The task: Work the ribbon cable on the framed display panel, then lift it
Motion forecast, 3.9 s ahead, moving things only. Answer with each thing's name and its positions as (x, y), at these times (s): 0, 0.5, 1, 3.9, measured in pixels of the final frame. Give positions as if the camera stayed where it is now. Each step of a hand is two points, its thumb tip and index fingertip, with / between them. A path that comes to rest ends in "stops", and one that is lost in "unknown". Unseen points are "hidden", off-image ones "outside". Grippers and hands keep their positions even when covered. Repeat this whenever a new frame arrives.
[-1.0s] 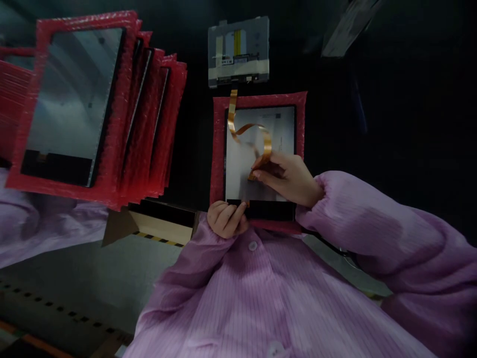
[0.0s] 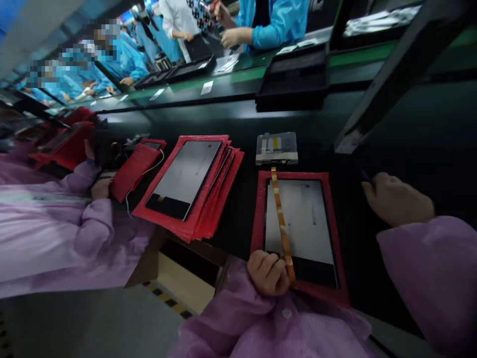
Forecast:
blue marker pen: (367, 179) (330, 258) hidden (332, 272)
left hand: (281, 269)/(287, 265) (307, 293)/(304, 270) unknown
right hand: (363, 183)/(375, 186) (320, 262)/(316, 263) unknown

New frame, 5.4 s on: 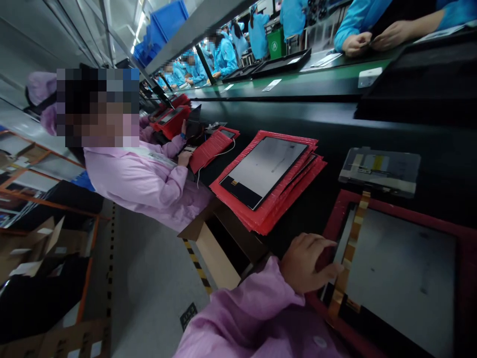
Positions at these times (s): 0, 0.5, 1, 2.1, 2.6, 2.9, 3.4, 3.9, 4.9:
gold ribbon cable: (351, 249) (354, 246) (358, 242) (378, 248) (401, 244) (336, 238) (340, 234) (370, 234) (368, 245)
left hand: (348, 269)/(338, 244) (351, 280)/(341, 244) (349, 271)/(340, 246) (350, 271)/(343, 251) (346, 267)/(341, 253) (345, 267)/(339, 252) (341, 266)/(340, 253) (341, 304)/(352, 299) (342, 321)/(345, 311)

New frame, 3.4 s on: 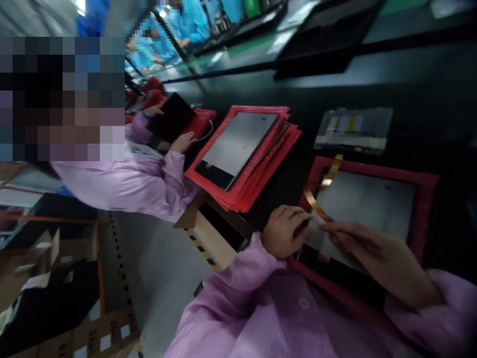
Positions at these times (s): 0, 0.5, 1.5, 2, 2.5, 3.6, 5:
gold ribbon cable: (311, 197) (329, 191) (333, 202) (332, 202) (330, 201) (334, 204) (333, 204)
left hand: (312, 226)/(313, 214) (313, 257)/(321, 252) (314, 270)/(317, 262) (314, 268)/(313, 257) (312, 261)/(311, 261) (316, 261)/(324, 263) (317, 269)/(320, 257)
right hand: (333, 231)/(324, 225) (340, 231)/(336, 227) (328, 249)/(326, 253) (328, 251)/(323, 253) (326, 252)/(323, 256) (328, 250)/(323, 259) (326, 251)/(326, 261)

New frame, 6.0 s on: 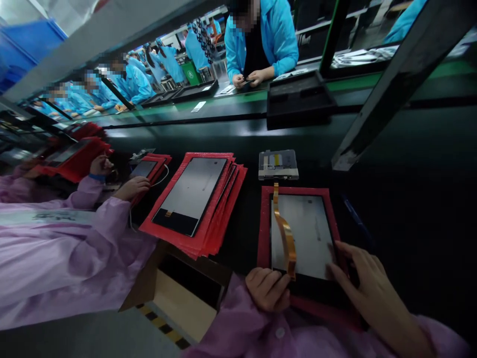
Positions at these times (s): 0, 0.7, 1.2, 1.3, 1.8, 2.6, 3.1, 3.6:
gold ribbon cable: (285, 229) (279, 234) (269, 194) (270, 192) (274, 192) (259, 195) stops
silver-backed display panel: (304, 243) (306, 242) (287, 242) (281, 237) (292, 235) (283, 235) (281, 236) (280, 238)
left hand: (288, 293)/(290, 276) (265, 266)/(276, 252) (255, 262)/(272, 261) (248, 250)/(260, 254) (250, 186)/(256, 177) (259, 173)/(263, 165) stops

